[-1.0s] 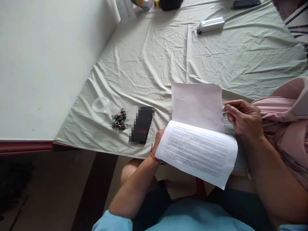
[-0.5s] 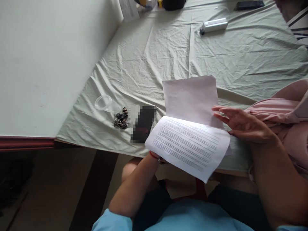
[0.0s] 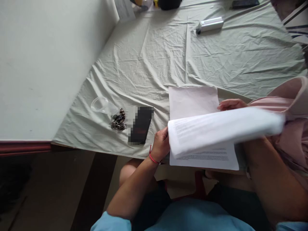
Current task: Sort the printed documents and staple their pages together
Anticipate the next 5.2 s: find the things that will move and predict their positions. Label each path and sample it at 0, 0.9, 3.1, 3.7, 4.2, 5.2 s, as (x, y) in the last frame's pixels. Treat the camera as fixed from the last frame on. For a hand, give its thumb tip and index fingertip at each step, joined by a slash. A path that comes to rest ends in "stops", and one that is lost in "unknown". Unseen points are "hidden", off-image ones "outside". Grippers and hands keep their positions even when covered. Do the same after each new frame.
stack of printed documents: (205, 128) (201, 124) (205, 154) (209, 166) (213, 161) (212, 162)
left hand: (177, 132)/(171, 139) (177, 127)/(175, 137) (172, 125)/(171, 132) (172, 127)/(172, 137) (173, 123)/(176, 129) (174, 123)/(177, 127)
right hand: (225, 111)/(221, 104) (221, 104)/(212, 109) (212, 115)/(224, 124) (217, 124)/(225, 130) (223, 118)/(230, 125) (194, 128)/(179, 116)

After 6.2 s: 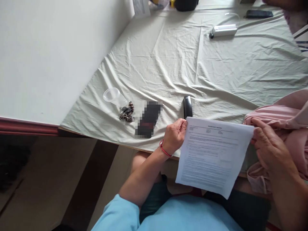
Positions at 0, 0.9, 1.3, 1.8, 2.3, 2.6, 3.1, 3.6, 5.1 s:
stack of printed documents: (214, 155) (208, 144) (209, 143) (208, 141) (209, 141) (209, 141) (210, 143) (211, 142) (211, 129)
left hand: (187, 122)/(188, 129) (180, 114)/(179, 119) (183, 115)/(181, 121) (183, 114)/(179, 119) (183, 113)/(179, 120) (183, 113)/(179, 119) (182, 114)/(178, 119) (183, 114)/(180, 120) (185, 116)/(183, 122)
right hand: (253, 131)/(249, 117) (227, 118)/(223, 121) (229, 118)/(223, 120) (229, 118)/(227, 121) (229, 118)/(227, 121) (229, 118)/(226, 120) (227, 120)/(226, 122) (229, 118)/(228, 120) (233, 117)/(232, 117)

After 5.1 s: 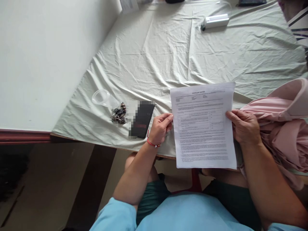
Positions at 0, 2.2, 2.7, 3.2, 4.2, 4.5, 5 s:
stack of printed documents: (204, 126) (216, 128) (210, 126) (215, 128) (208, 126) stops
left hand: (177, 115)/(175, 120) (202, 153)/(212, 144) (198, 149)/(208, 135) (200, 153)/(219, 144) (196, 135)/(173, 112) (194, 132)/(172, 111) (191, 129)/(176, 113)

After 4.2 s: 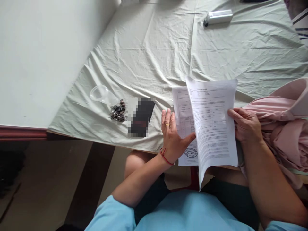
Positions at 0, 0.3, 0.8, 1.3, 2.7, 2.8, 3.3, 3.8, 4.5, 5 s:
left hand: (198, 133)/(174, 110) (196, 131)/(173, 109) (192, 128)/(177, 111) (179, 121)/(181, 124) (206, 155)/(210, 139) (208, 160)/(214, 141) (173, 114)/(172, 112) (173, 112)/(178, 117) (180, 114)/(181, 120) (180, 114)/(181, 119)

